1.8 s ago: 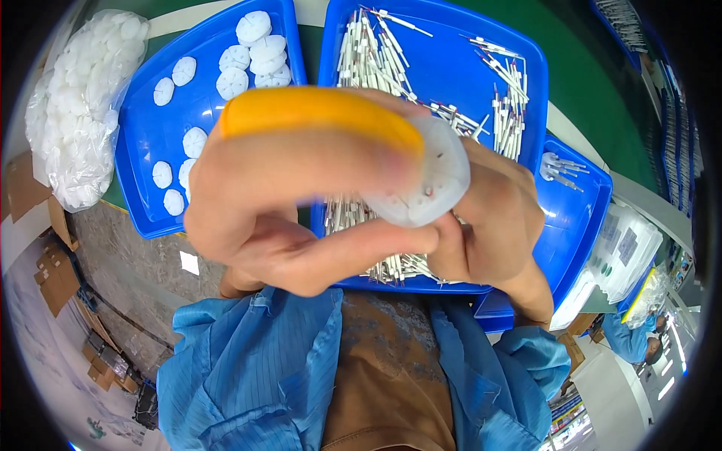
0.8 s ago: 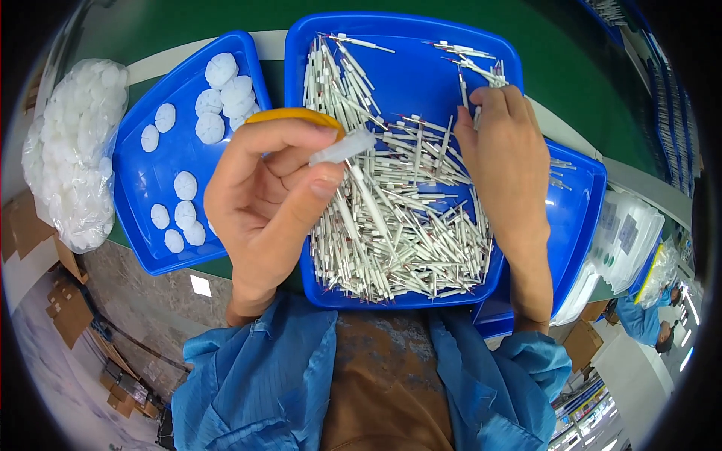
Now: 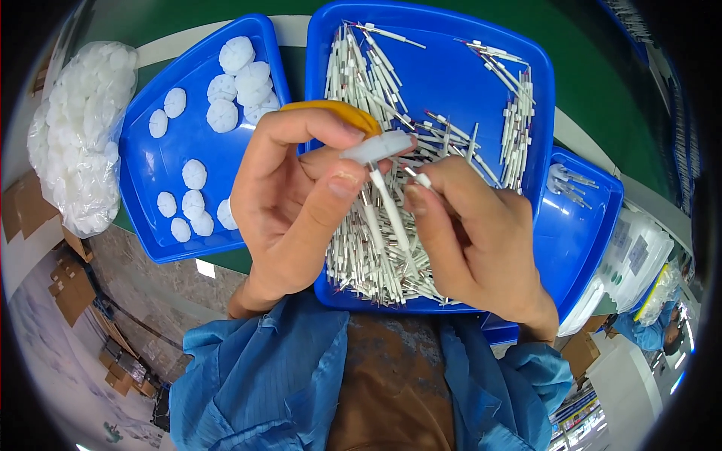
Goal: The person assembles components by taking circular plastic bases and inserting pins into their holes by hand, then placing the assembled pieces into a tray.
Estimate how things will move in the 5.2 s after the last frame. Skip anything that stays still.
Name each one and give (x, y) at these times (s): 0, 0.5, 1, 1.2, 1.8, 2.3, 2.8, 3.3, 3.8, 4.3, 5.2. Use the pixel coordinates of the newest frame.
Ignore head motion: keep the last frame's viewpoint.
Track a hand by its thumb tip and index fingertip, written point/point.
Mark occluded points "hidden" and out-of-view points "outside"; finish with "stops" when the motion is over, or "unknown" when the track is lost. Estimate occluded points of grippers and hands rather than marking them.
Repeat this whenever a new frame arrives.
round white plastic base: (377, 148) (380, 153) (396, 179) (404, 182) (408, 198) (448, 209) (443, 213) (433, 212) (429, 191) (429, 184) (405, 130)
white pin with wire leads: (390, 210) (401, 221) (393, 236) hidden hidden hidden hidden hidden hidden hidden hidden
white pin with wire leads: (425, 182) (421, 188) (437, 196) (448, 218) (425, 221) hidden hidden hidden hidden hidden hidden
left hand: (339, 174)/(347, 132) (354, 172)/(353, 145) (370, 203)/(382, 157) (385, 226)/(372, 165) (402, 269)/(347, 191) (442, 264)/(447, 229) (448, 253)/(429, 229) (436, 245)/(440, 212) (429, 231)/(422, 215) (424, 222)/(413, 201) (365, 146)/(360, 108)
right hand: (419, 196)/(414, 195) (416, 200)/(420, 195) (422, 210)/(418, 204) (430, 217)/(427, 205) (399, 231)/(403, 196) (440, 224)/(440, 203) (440, 232)/(457, 226) (439, 233)/(455, 221) (452, 243)/(454, 219) (468, 133)/(470, 131) (463, 185)/(456, 163)

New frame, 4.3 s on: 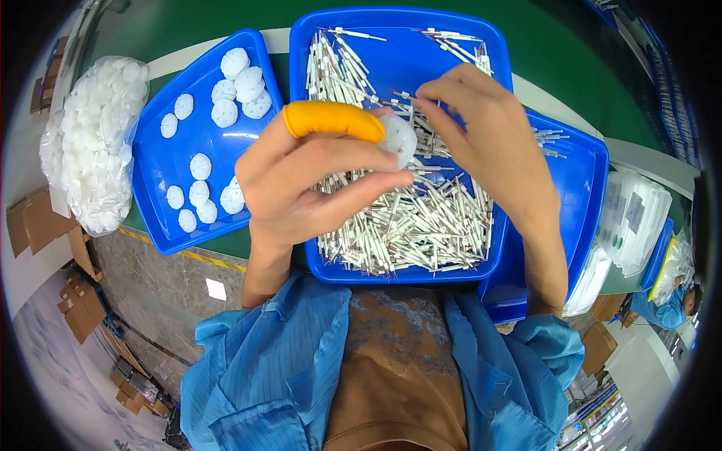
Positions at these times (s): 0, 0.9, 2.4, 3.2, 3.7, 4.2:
round white plastic base: (393, 142) (362, 96) (384, 132) (400, 162) (381, 146) (397, 147)
white pin with wire leads: hidden (424, 123) (439, 160) (432, 175) hidden hidden
left hand: (397, 181)/(377, 153) (330, 110)/(326, 85) (379, 172)/(350, 125) (418, 212)/(387, 146) (395, 194)/(371, 137) (394, 185)/(402, 177)
right hand: (432, 106)/(436, 106) (423, 140)/(413, 121) (411, 162)/(414, 154) (401, 189)/(418, 164) (402, 172)/(405, 150) (415, 150)/(414, 153)

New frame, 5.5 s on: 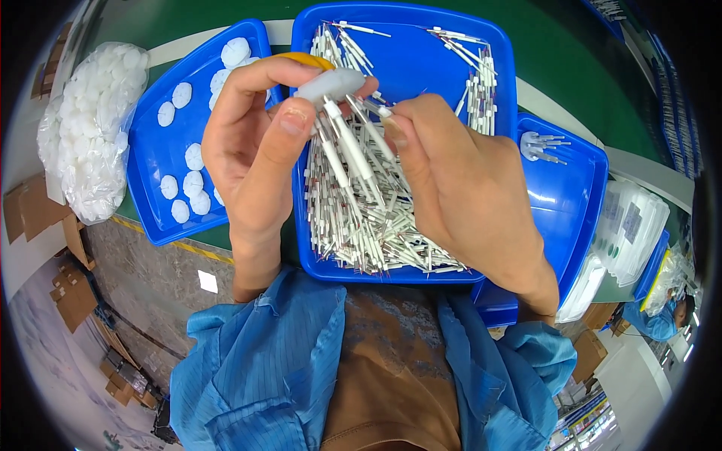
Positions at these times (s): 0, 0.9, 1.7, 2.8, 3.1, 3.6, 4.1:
round white plastic base: (331, 86) (327, 87) (334, 114) (372, 188) (482, 231) (552, 148) (553, 152)
white pin with wire leads: (386, 114) (390, 114) (370, 134) (414, 254) hidden hidden hidden
left hand: (289, 107)/(312, 70) (290, 105)/(308, 69) (311, 148)/(290, 106) (385, 240)/(358, 206) (438, 213)/(440, 164) (344, 190)/(349, 163) (285, 86)/(263, 51)
right hand: (394, 136)/(400, 128) (391, 144)/(397, 133) (370, 162)/(377, 139) (428, 184)/(422, 158) (479, 277)/(468, 269) (570, 145)/(566, 132) (495, 297)/(500, 303)

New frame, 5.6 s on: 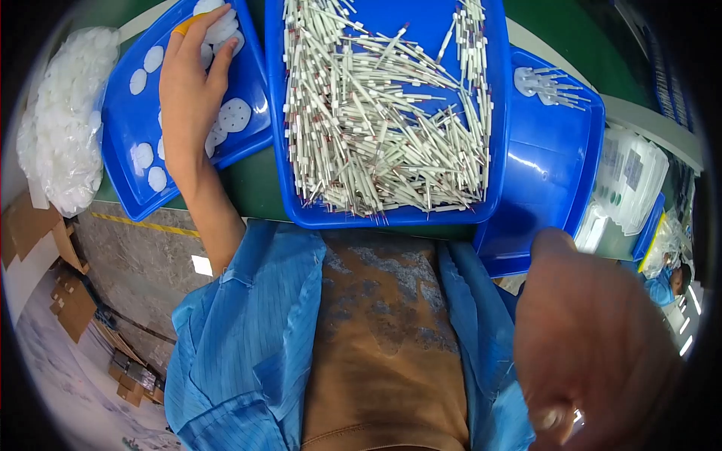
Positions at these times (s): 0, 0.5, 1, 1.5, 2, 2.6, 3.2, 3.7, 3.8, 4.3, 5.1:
round white plastic base: (222, 29) (207, 55) (201, 43) (328, 20) (324, 35) (340, 74) (345, 78) (295, 29) (292, 23) (308, 26) (321, 36)
white pin with wire leads: hidden hidden (375, 38) (401, 56) (368, 52) hidden hidden (307, 71) (303, 69) (317, 74) (333, 87)
white pin with wire leads: hidden hidden hidden hidden hidden hidden hidden (382, 58) (362, 58) (385, 79) (397, 69)
left hand: (238, 38)/(238, 2) (226, 46)/(207, 31) (191, 41)/(178, 31) (324, 51)/outside (332, 82)/(289, 27) (363, 137)/(324, 51) (364, 117)/(338, 70) (267, 41)/(271, 23) (259, 35)/(262, 15) (275, 47)/(294, 22) (304, 57)/(304, 26)
right hand: (484, 346)/(477, 360) (405, 46)/(425, 48) (388, 54)/(397, 41) (387, 62)/(384, 64) (354, 76)/(352, 89) (357, 111)/(352, 81) (401, 58)/(406, 55) (381, 76)/(379, 55) (360, 73)/(355, 54) (357, 73)/(362, 72) (363, 69)/(373, 76)

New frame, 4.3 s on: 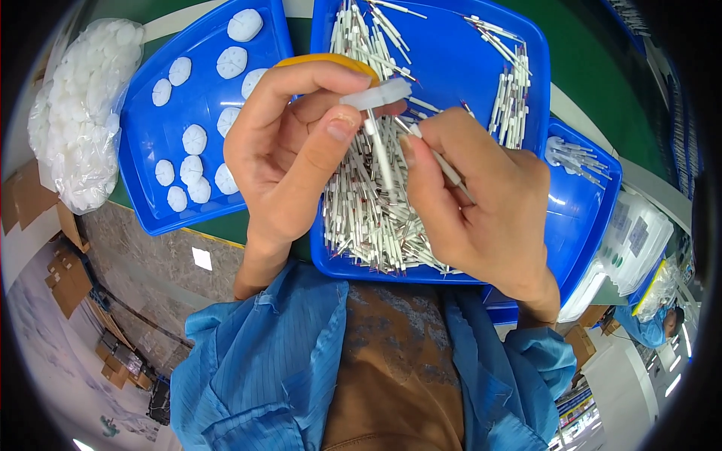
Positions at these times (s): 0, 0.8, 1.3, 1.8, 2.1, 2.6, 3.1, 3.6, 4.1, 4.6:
round white plastic base: (376, 95) (389, 112) (393, 139) (397, 156) (390, 156) (402, 157) (397, 130) (354, 85) (382, 114) (398, 165)
white pin with wire leads: (380, 154) (395, 171) (388, 221) hidden hidden hidden (409, 203) (348, 166) hidden hidden
white pin with wire leads: (440, 161) (454, 155) (418, 161) (432, 174) (422, 173) (425, 179) (427, 187) (368, 149) hidden hidden
white pin with wire leads: hidden hidden hidden hidden hidden hidden (421, 93) (410, 113) (442, 151) (425, 195)
left hand: (341, 118)/(357, 81) (373, 139)/(369, 90) (373, 191)/(331, 108) (408, 216)/(375, 125) (413, 227)/(369, 149) (400, 206)/(385, 176) (408, 184)/(376, 112) (296, 99)/(323, 60) (362, 155)/(363, 92) (369, 246)/(321, 146)
right hand: (413, 148)/(420, 151) (421, 149)/(429, 156) (396, 177)/(399, 142) (416, 178)/(419, 159) (414, 181)/(413, 163) (428, 184)/(425, 165) (448, 108)/(449, 103) (414, 142)/(403, 116) (414, 149)/(411, 139) (405, 205)/(408, 185)

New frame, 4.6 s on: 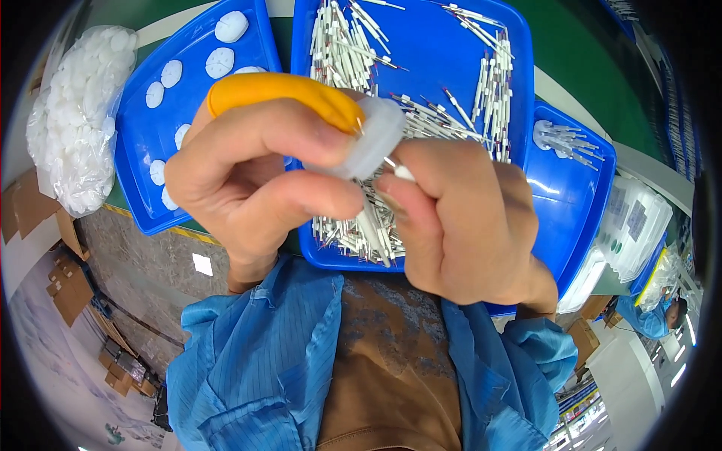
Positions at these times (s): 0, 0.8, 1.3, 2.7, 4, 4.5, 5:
round white plastic base: (368, 139) (389, 174) (323, 71) (387, 183) (384, 127) (358, 94) (366, 116)
white pin with wire leads: (404, 174) (364, 147) (339, 132) hidden hidden hidden hidden
white pin with wire leads: hidden hidden (411, 132) (411, 201) hidden hidden hidden
white pin with wire leads: hidden hidden hidden (458, 121) (446, 93) (416, 129) (409, 130)
left hand: (336, 215)/(297, 129) (393, 219)/(390, 188) (246, 79)/(291, 60) (358, 274)/(316, 165) (373, 165)/(345, 102) (298, 120)/(317, 77) (332, 198)/(340, 105)
right hand: (385, 185)/(386, 164) (418, 151)/(414, 149) (423, 141)/(416, 118) (386, 209)/(407, 170) (446, 89)/(461, 82) (409, 149)/(413, 139) (410, 151)/(413, 147)

